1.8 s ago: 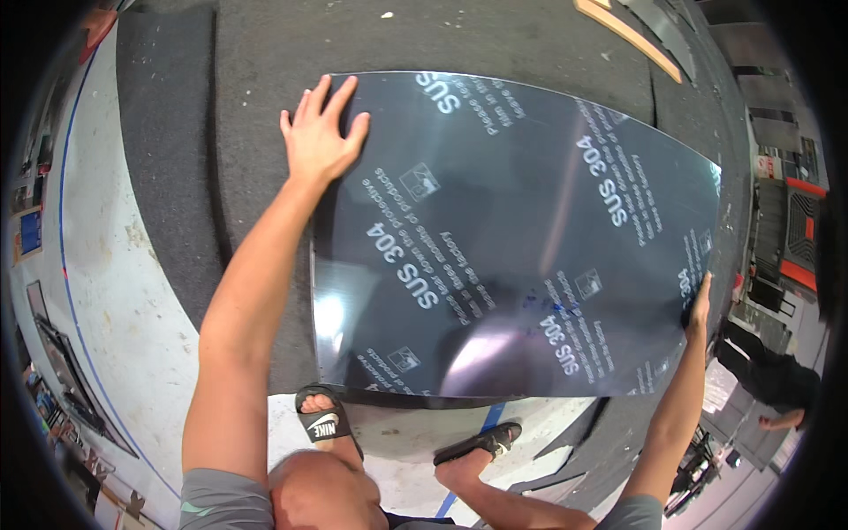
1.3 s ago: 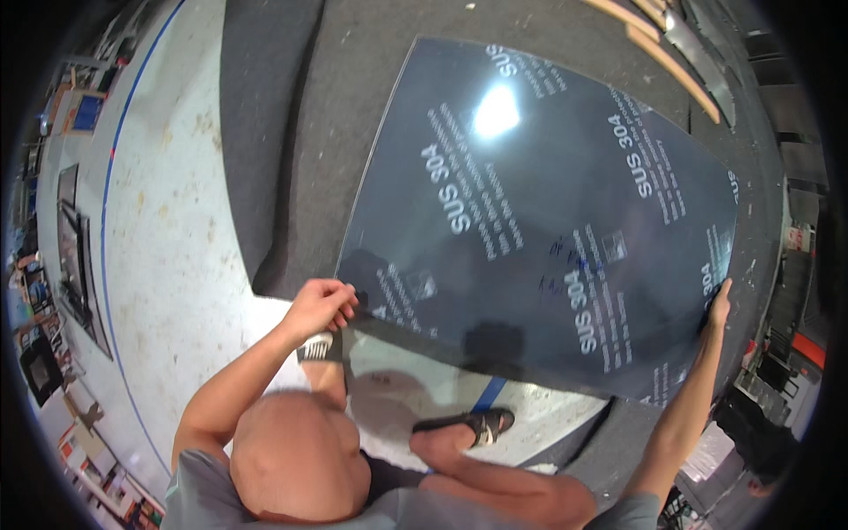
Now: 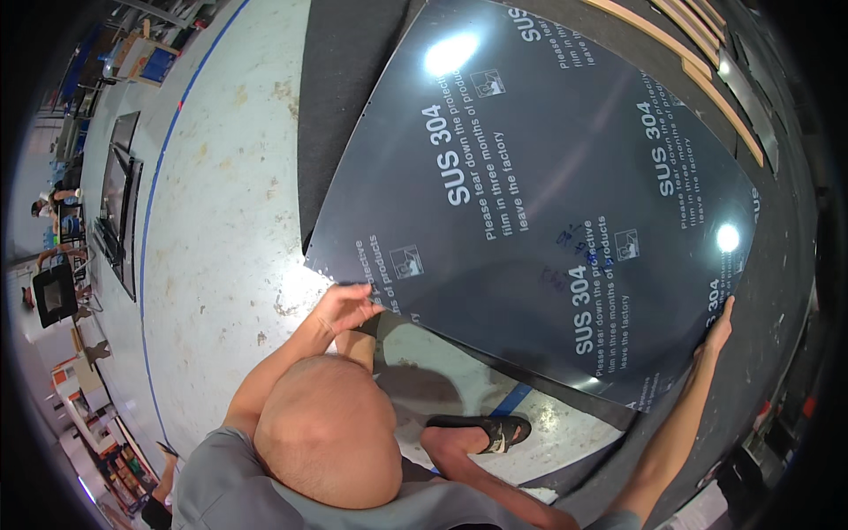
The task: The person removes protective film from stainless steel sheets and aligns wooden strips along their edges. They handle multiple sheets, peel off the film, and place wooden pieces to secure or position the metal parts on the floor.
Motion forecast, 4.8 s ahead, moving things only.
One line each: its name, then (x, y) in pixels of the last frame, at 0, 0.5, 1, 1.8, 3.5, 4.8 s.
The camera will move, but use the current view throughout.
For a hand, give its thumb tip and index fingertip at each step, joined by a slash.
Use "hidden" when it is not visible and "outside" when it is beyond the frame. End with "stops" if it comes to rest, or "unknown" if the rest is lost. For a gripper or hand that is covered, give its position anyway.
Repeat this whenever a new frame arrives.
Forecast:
stainless steel sheet with SUS 304 protective film: (556, 199) (597, 213) hidden outside (722, 369) (731, 361)
left hand: (365, 285)/(385, 270) (380, 191)/(400, 187) (269, 303)/(275, 302) (199, 483)/(204, 474) outside outside/(470, 527)
right hand: (731, 294)/(713, 298) (794, 266)/(790, 269) unknown

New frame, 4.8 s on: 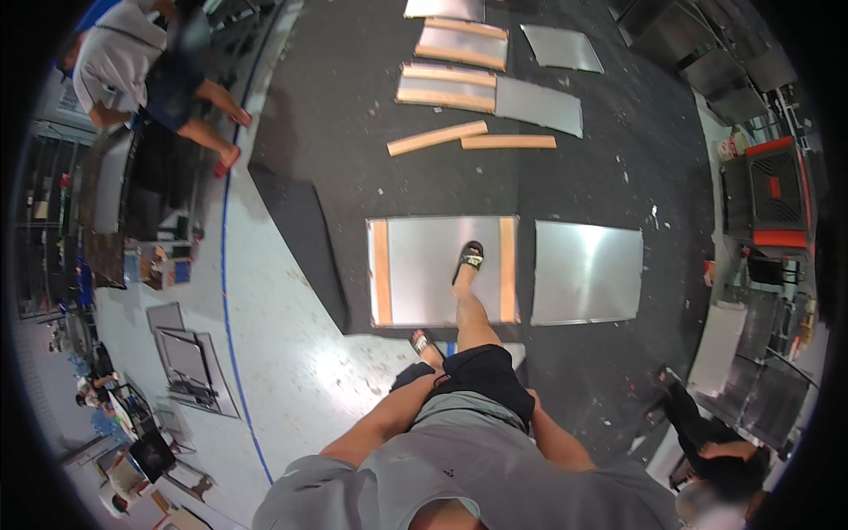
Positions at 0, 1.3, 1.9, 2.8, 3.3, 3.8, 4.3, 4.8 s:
left hand: (449, 398)/(448, 401) (481, 269)/(479, 277) (420, 140)/(417, 142) (382, 119)/(383, 113) stops
right hand: (512, 394)/(512, 395) (575, 253)/(573, 257) (504, 139)/(506, 136) (494, 133)/(495, 119) stops

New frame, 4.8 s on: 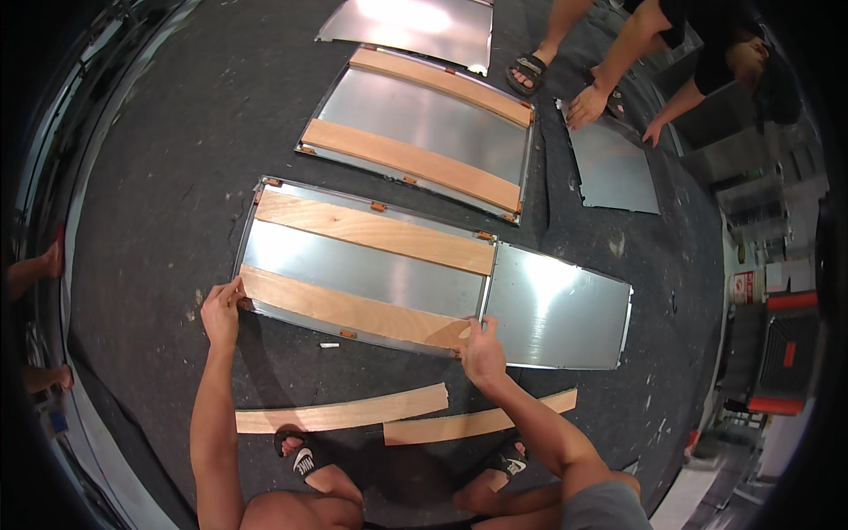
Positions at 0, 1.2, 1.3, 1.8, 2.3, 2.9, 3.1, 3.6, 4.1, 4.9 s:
narrow steel panel with orange clips and two wooden strips: (366, 269) (356, 265) (362, 267) (374, 270) (392, 276) (406, 276) (404, 274) stops
left hand: (235, 293)/(236, 277) (254, 291)/(236, 285) (251, 291)/(233, 284) (244, 290)/(228, 290) (237, 287)/(219, 284) (234, 285)/(217, 275) (231, 288)/(213, 279) (227, 288)/(211, 279) (231, 287)/(217, 279) (234, 283)/(218, 278)
right hand: (458, 347)/(471, 323) (467, 343)/(482, 313) (462, 347)/(480, 315) (479, 342)/(486, 330) (466, 350)/(479, 337) (452, 345)/(468, 344) (453, 349)/(471, 348) (458, 347)/(472, 347) (463, 348)/(471, 351) (466, 348)/(472, 350)

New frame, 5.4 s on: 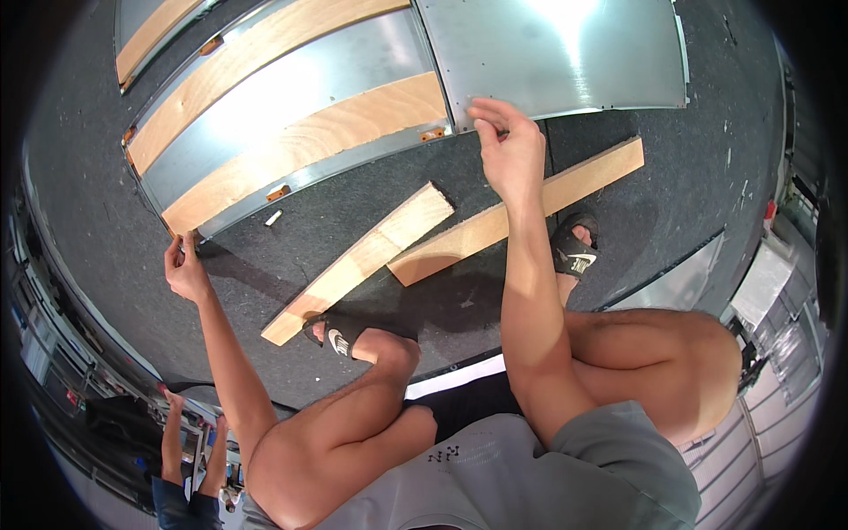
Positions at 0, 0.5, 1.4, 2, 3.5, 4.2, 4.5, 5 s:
left hand: (187, 231)/(178, 236) (184, 230)/(175, 236) (185, 233)/(164, 215) (198, 223)/(169, 209) (242, 112)/(200, 87) (258, 105)/(216, 83) (266, 96)/(221, 73) (250, 110)/(205, 83)
right hand: (483, 123)/(478, 103) (452, 140)/(453, 117) (350, 150)/(361, 97) (317, 163)/(320, 114) (283, 84)/(295, 20) (301, 78)/(314, 17) (310, 74)/(320, 12) (290, 83)/(304, 21)

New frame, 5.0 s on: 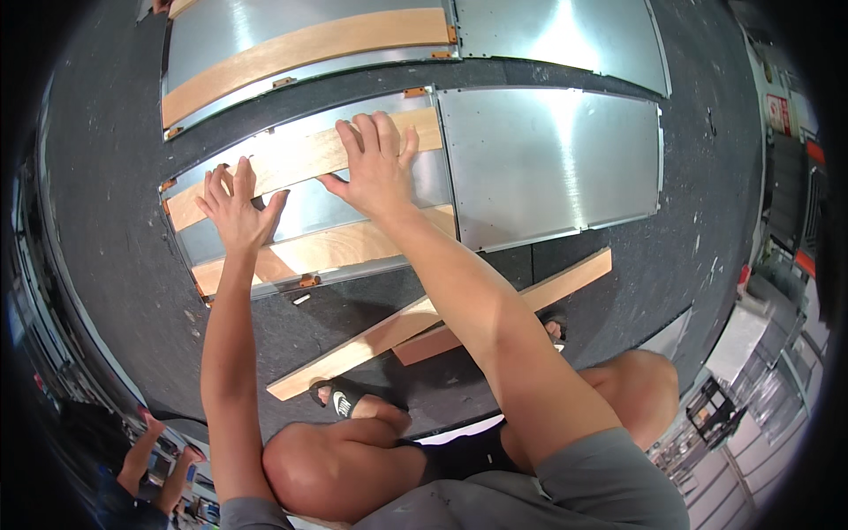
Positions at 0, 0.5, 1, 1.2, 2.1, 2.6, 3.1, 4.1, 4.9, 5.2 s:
left hand: (282, 192)/(244, 156) (273, 191)/(239, 157) (264, 188)/(233, 155) (262, 189)/(232, 156) (276, 194)/(240, 160) (283, 195)/(248, 162) (300, 190)/(261, 153) (285, 193)/(248, 159) (278, 199)/(242, 164) (277, 194)/(242, 159)
right hand: (324, 179)/(343, 125) (319, 181)/(338, 126) (311, 180)/(331, 125) (310, 180)/(330, 127) (319, 183)/(336, 127) (329, 183)/(346, 129) (343, 179)/(358, 126) (329, 185)/(344, 132) (324, 187)/(337, 136) (322, 182)/(336, 132)

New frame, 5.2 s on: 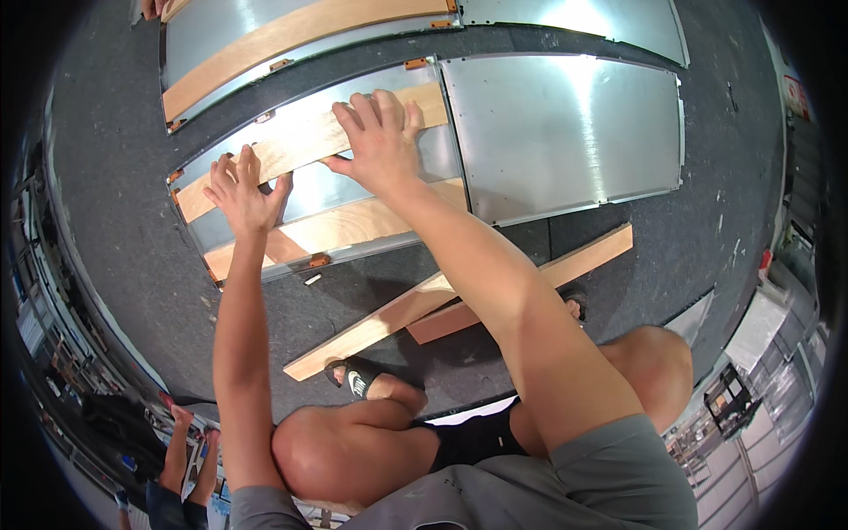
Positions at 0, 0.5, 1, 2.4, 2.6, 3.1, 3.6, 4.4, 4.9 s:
left hand: (286, 176)/(248, 145) (291, 198)/(261, 168) (346, 234)/(330, 204) (468, 221)/(455, 176) (453, 214)/(456, 189) (447, 211)/(448, 198) (454, 201)/(452, 190) (461, 184)/(458, 180) (464, 183)/(462, 173)
right hand: (330, 161)/(339, 110) (335, 190)/(343, 138) (369, 223)/(366, 184) (336, 239)/(341, 185) (337, 238)/(342, 184) (345, 237)/(346, 188) (350, 236)/(348, 198) (361, 229)/(355, 195) (365, 226)/(361, 192)

